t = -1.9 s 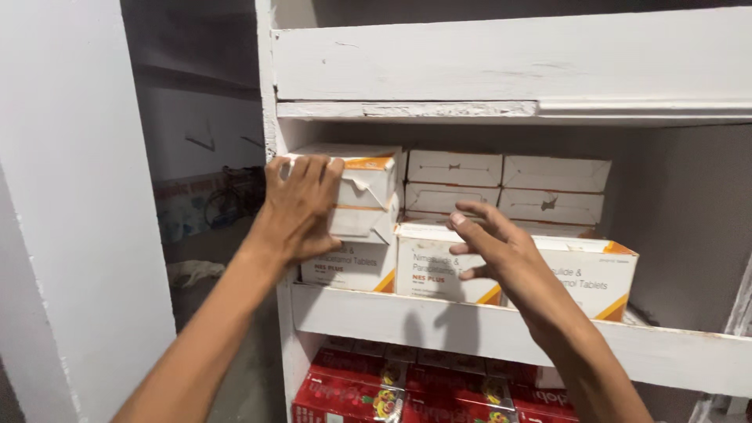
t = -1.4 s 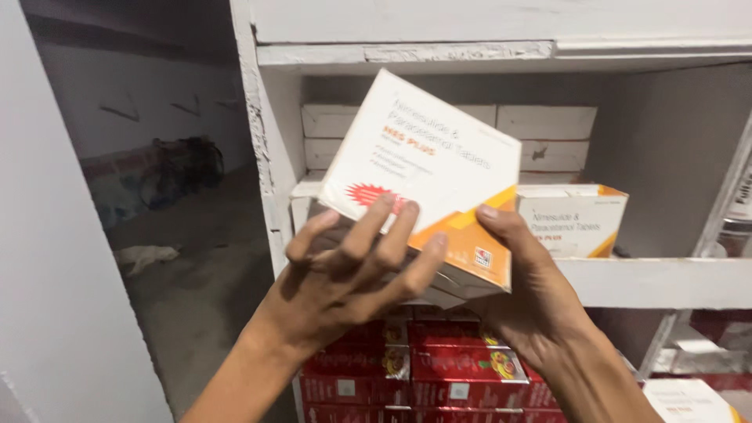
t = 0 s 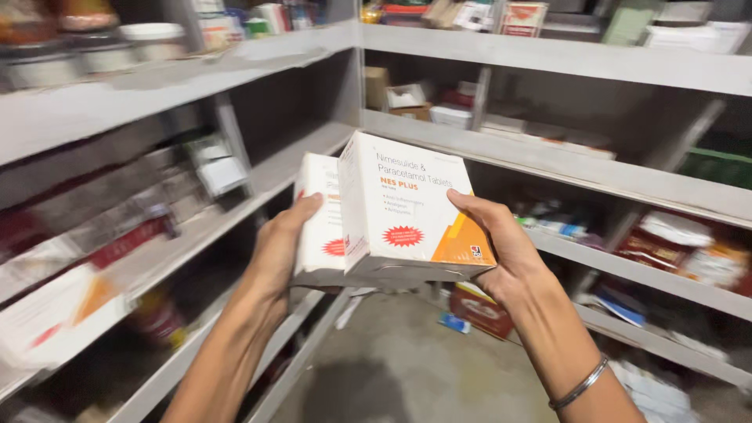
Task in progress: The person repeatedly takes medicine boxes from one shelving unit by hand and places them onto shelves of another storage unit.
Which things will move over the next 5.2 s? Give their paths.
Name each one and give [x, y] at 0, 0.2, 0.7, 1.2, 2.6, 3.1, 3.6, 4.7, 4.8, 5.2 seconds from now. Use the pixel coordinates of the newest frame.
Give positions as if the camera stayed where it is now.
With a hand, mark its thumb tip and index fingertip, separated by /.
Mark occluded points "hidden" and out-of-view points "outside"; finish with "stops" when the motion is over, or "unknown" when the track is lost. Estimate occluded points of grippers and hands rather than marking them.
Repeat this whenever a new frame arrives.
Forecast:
white and orange Nes Plus box: [414, 206] [525, 178] [632, 173] [624, 127] [599, 83] hidden hidden hidden hidden hidden
white and orange Nes Plus box: [323, 223] [389, 190] [532, 153] [552, 113] [567, 80] hidden hidden hidden hidden hidden
left hand: [316, 199]/[334, 208] [341, 167]/[366, 186] [495, 134]/[513, 155] [526, 99]/[535, 116] [529, 130]/[514, 136] [502, 147]/[481, 157] [329, 260]/[301, 263] unknown
right hand: [454, 195]/[432, 195] [567, 163]/[546, 155] [667, 158]/[654, 159] [652, 120]/[642, 126] [568, 105]/[563, 103] [550, 115]/[524, 117] [400, 167]/[351, 169] unknown

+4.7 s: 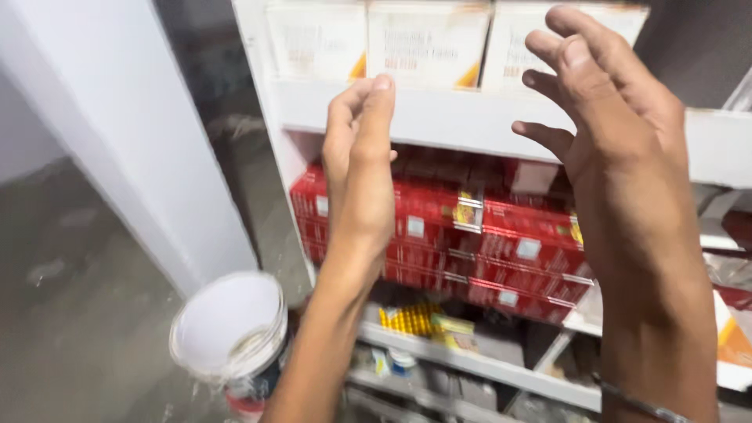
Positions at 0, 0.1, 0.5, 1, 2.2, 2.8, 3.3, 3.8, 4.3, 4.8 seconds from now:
white and orange Nes Plus box: [317, 42] [317, 42] [317, 42] [300, 36] [272, 1] [291, 17] [295, 34] [306, 77] outside hidden
white and orange Nes Plus box: [428, 45] [428, 45] [428, 45] [407, 53] [413, 18] [420, 29] [437, 41] [485, 108] hidden hidden
left hand: [379, 94]/[390, 87] [356, 28]/[368, 31] outside [389, 52]/[378, 18] [394, 36]/outside [319, 59]/outside [297, 61]/outside [295, 76]/[253, 31] outside/[692, 292] unknown
right hand: [578, 55]/[556, 15] [512, 7]/outside [467, 19]/outside [418, 87]/[455, 29] [431, 50]/outside [427, 64]/[462, 34] [441, 78]/[467, 54] [501, 130]/[556, 97] unknown

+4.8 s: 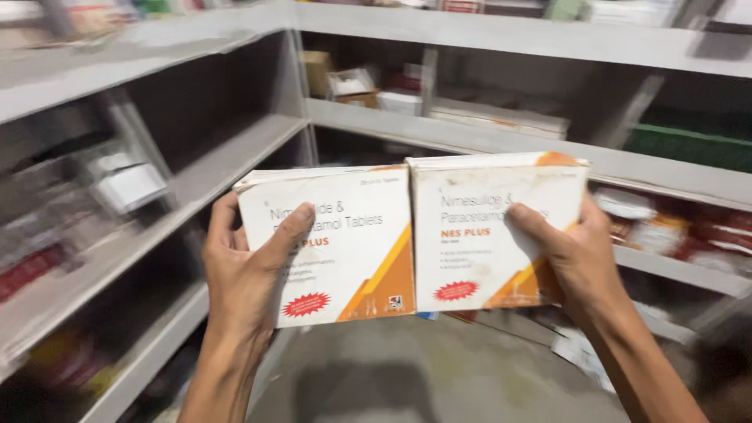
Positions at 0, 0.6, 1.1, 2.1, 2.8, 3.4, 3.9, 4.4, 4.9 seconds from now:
white and orange Nes Plus box: [329, 247] [493, 167] [476, 126] [468, 123] [462, 121] stops
white and orange Nes Plus box: [496, 233] [590, 154] [550, 119] [513, 102] [525, 87] stops
left hand: [306, 218]/[273, 192] [482, 138]/[468, 145] [465, 100]/[469, 111] [474, 118]/[453, 98] [467, 117]/[449, 94] [468, 110]/[455, 100] [459, 108]/[456, 107] [456, 111]/[454, 107] [453, 112]/[444, 96]
right hand: [515, 213]/[529, 189] [598, 143]/[585, 161] [561, 109]/[547, 121] [538, 103]/[543, 101] [479, 107]/[473, 100] [476, 103]/[475, 101] [479, 107]/[476, 107] [476, 109]/[472, 103] [472, 116]/[467, 112]

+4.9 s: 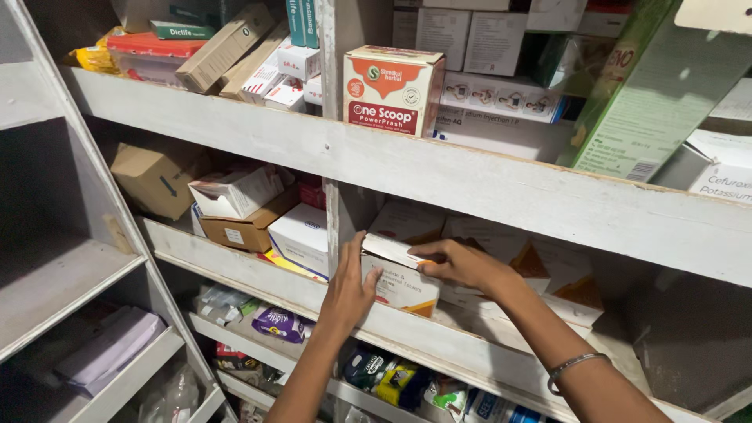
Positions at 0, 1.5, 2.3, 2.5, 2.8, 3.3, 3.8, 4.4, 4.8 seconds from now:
white and orange Nes Plus box: [402, 277] [434, 242] [414, 222] [418, 221] [416, 209] [421, 216] [421, 216] [421, 216] hidden
white and orange Nes Plus box: [503, 253] [503, 253] [493, 245] [495, 240] [495, 230] [501, 236] [501, 236] [501, 236] hidden
left hand: [377, 270]/[363, 235] [439, 289]/[422, 234] [406, 241]/[425, 218] [404, 238]/[427, 213] [402, 233]/[418, 205] [439, 275]/[422, 269] [449, 290]/[439, 283] [392, 324]/[396, 315] outside
right hand: [419, 272]/[414, 253] [449, 206]/[464, 194] [499, 273]/[522, 286] [499, 259]/[521, 243] [499, 275]/[529, 230] [470, 306]/[482, 319] [485, 299]/[497, 302] [520, 308]/[496, 285] outside

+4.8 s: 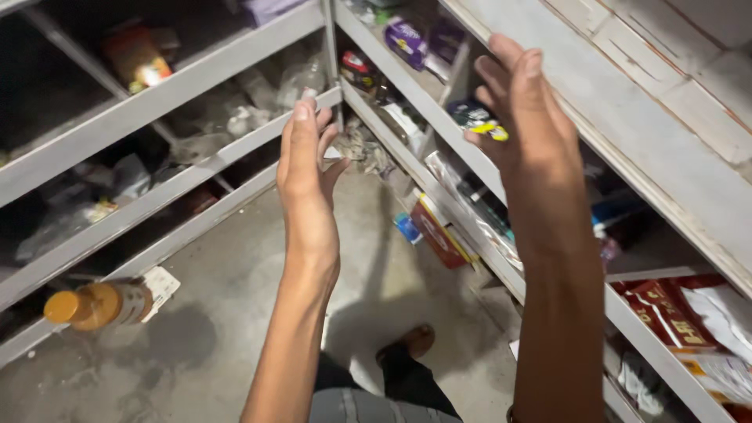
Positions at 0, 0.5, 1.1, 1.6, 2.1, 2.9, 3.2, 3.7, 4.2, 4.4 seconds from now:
left hand: [298, 124]/[309, 99] outside unknown
right hand: [541, 70]/[497, 48] outside unknown

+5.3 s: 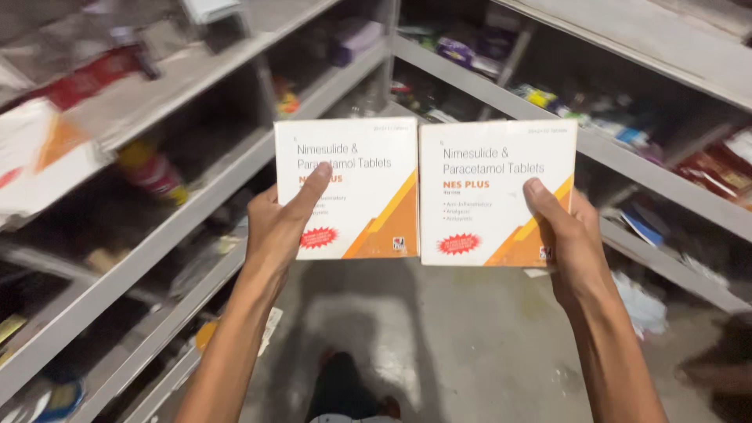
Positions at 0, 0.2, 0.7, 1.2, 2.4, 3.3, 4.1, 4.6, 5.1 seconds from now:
white and orange Nes Plus box: [496, 194] [567, 162] [674, 75] [745, 32] outside outside hidden hidden hidden
white and orange Nes Plus box: [348, 188] [434, 144] [584, 34] outside outside outside hidden hidden hidden
left hand: [323, 170]/[326, 177] [421, 127]/[414, 139] [577, 21]/[566, 29] outside outside outside outside outside unknown
right hand: [531, 184]/[516, 177] [607, 155]/[588, 152] [707, 75]/[703, 75] outside outside outside outside outside unknown

